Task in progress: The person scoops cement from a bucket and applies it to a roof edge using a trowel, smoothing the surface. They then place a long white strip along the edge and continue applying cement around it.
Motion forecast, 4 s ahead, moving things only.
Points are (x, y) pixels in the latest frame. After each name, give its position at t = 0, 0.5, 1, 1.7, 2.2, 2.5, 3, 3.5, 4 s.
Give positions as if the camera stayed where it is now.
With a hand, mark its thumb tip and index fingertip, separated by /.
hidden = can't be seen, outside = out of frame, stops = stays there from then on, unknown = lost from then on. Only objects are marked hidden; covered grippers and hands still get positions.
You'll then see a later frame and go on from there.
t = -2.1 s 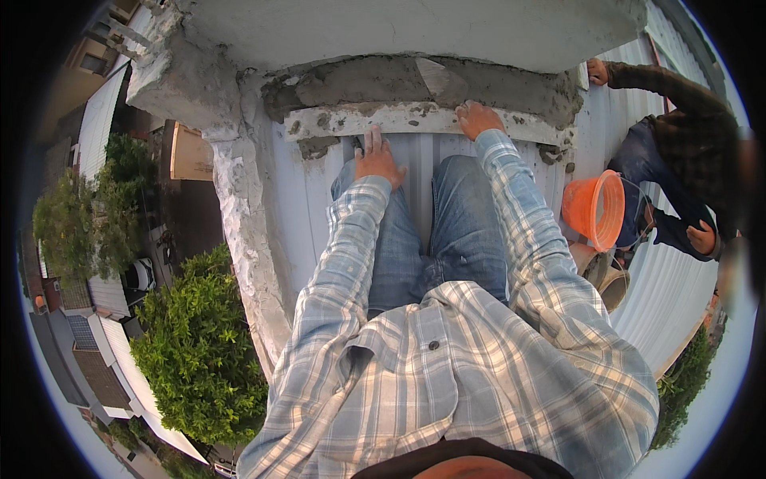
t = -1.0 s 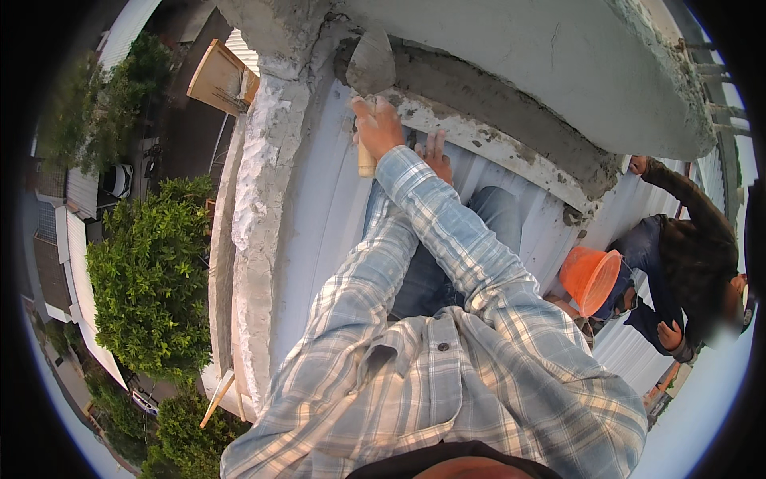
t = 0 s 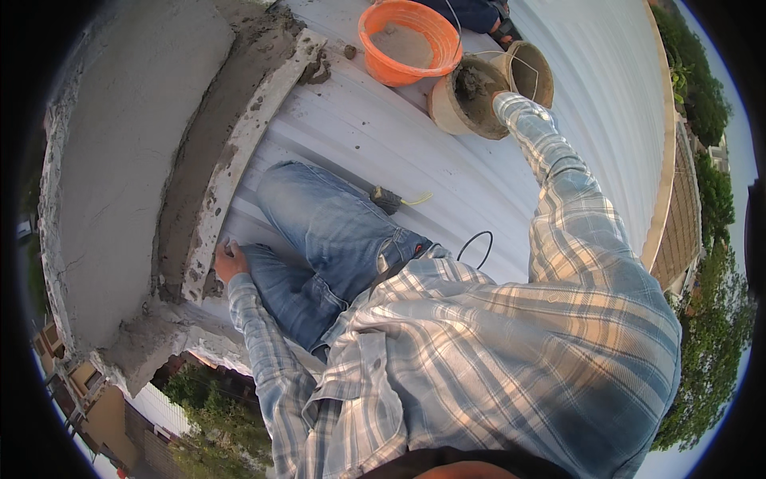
pointed steel trowel with wooden handle: (479, 89) (476, 106) (485, 103) (225, 214) (165, 266) (184, 264) (175, 269) (181, 245) (200, 186)
right hand: (508, 117)/(512, 112) (470, 111)/(469, 117) (487, 111)/(486, 113) (239, 216)/(252, 210) (169, 265)/(161, 252) (187, 262)/(198, 257) (181, 267)/(182, 251) (197, 249)/(196, 235) (209, 188)/(217, 176)

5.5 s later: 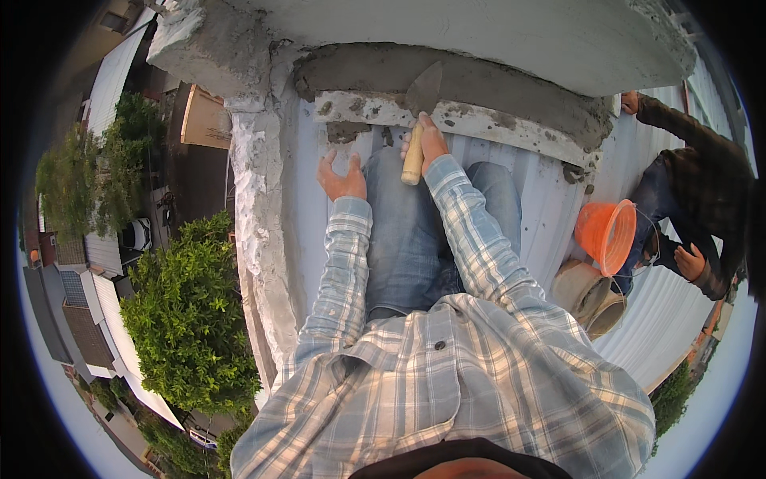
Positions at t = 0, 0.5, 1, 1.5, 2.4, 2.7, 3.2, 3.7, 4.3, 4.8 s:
pointed steel trowel with wooden handle: (420, 115) (324, 107) (382, 98) (497, 110) (561, 156) (503, 138) (559, 159) (570, 143) (562, 152) (349, 114)
left hand: (355, 158)/(333, 152) (364, 194)/(354, 192) (363, 191)/(353, 189) (356, 189)/(346, 187) (343, 192)/(335, 191) (347, 186)/(338, 185) (349, 186)/(341, 185) (353, 187)/(346, 186) (360, 187)/(353, 186) (362, 190)/(355, 190)
right hand: (422, 113)/(413, 126) (314, 126)/(323, 129) (381, 120)/(395, 115) (502, 125)/(511, 126) (565, 160)/(552, 165) (512, 145)/(502, 151) (561, 162)/(547, 167) (570, 144)/(558, 144) (551, 156)/(549, 163) (348, 114)/(345, 126)

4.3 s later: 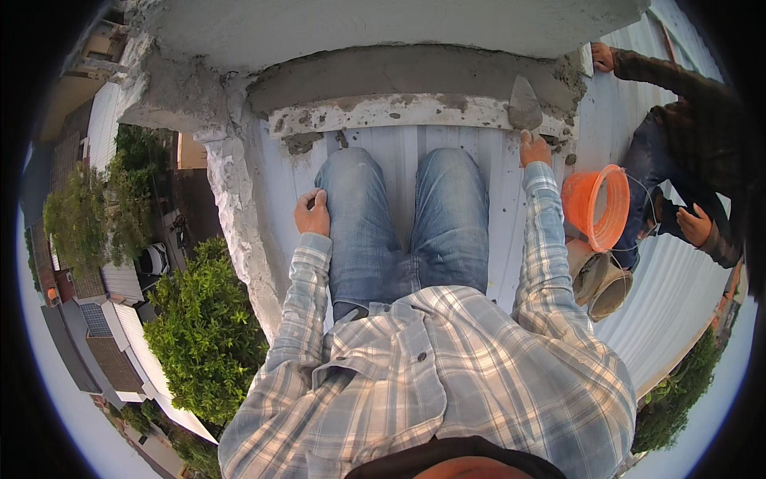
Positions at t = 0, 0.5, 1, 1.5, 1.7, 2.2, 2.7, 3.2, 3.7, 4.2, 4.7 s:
pointed steel trowel with wooden handle: (525, 122) (298, 129) (369, 101) (528, 103) (562, 115) (560, 94) (551, 88) (546, 93) (541, 82) (540, 105) (540, 119)
left hand: (319, 195)/(315, 194) (321, 197)/(318, 198) (319, 196)/(315, 196) (308, 195)/(302, 194) (306, 194)/(299, 194) (301, 192)/(295, 194) stops
right hand: (513, 128)/(515, 135) (295, 130)/(298, 140) (366, 118)/(380, 117) (532, 119)/(538, 120) (561, 124)/(563, 126) (552, 101)/(551, 104) (543, 96)/(543, 97) (540, 106)/(540, 102) (532, 83)/(534, 88) (537, 105)/(524, 110) (543, 122)/(532, 128)

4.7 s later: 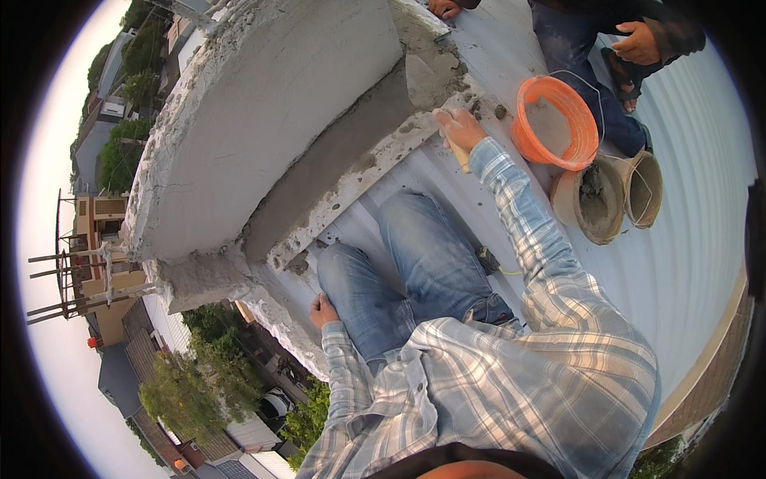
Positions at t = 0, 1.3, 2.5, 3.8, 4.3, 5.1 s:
pointed steel trowel with wooden handle: (436, 110) (417, 133) (478, 94) (449, 114) (412, 148) (263, 254)
right hand: (436, 112)/(440, 122) (421, 146)/(434, 140) (471, 109)/(485, 107) (455, 126)/(469, 123) (412, 147)/(412, 159) (264, 261)/(276, 259)

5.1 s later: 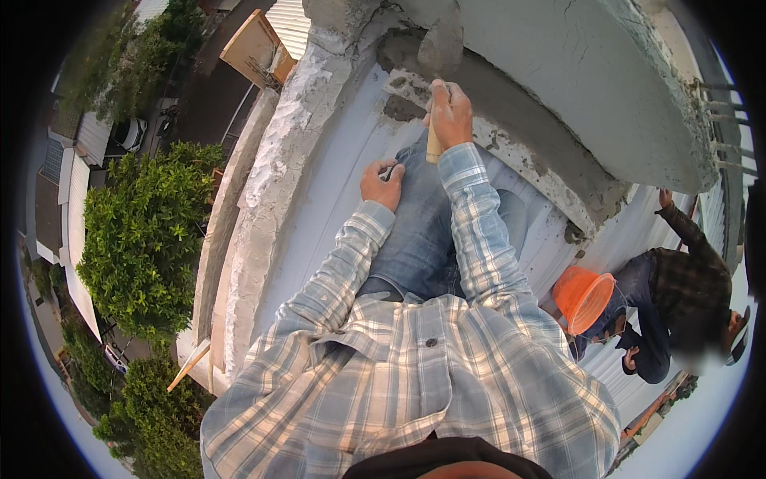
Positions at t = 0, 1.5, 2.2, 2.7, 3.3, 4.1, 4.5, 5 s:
pointed steel trowel with wooden handle: (438, 77) (457, 73) (523, 128) (575, 71) (471, 207) (540, 346) stops
left hand: (398, 169)/(390, 165) (293, 193)/(269, 186) (293, 190)/(267, 183) (295, 200)/(261, 187) (322, 242)/(302, 228) (289, 391)/(279, 378) (346, 372)/(333, 345) (214, 329)/(218, 314)
right hand: (436, 83)/(430, 93) (420, 96)/(441, 90) (516, 142)/(526, 143) (527, 90)/(542, 89) (486, 238)/(495, 228) (550, 401)/(543, 402) (457, 472)/(457, 471) outside

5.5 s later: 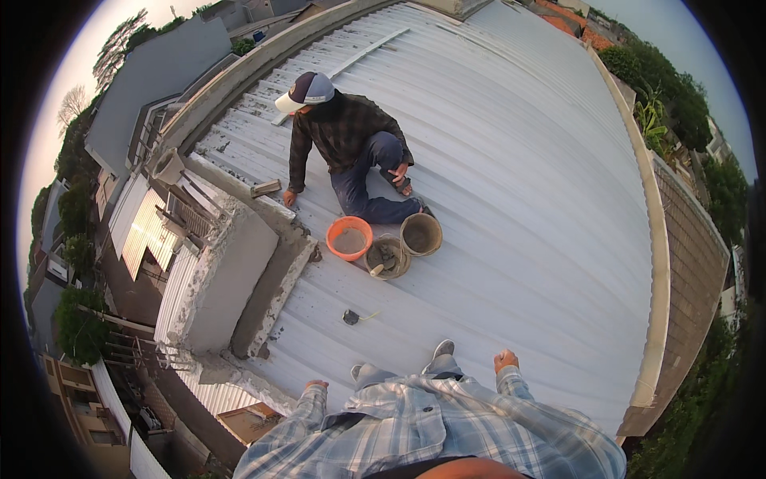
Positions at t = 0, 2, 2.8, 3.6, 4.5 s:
left hand: (327, 380)/(322, 378) (483, 211)/(477, 216) (451, 134)/(446, 141) (433, 88)/(428, 98) (392, 55)/(391, 60)
right hand: (496, 356)/(499, 358) (590, 167)/(590, 168) (568, 130)/(567, 132) (471, 48)/(471, 49) (460, 40)/(461, 42)

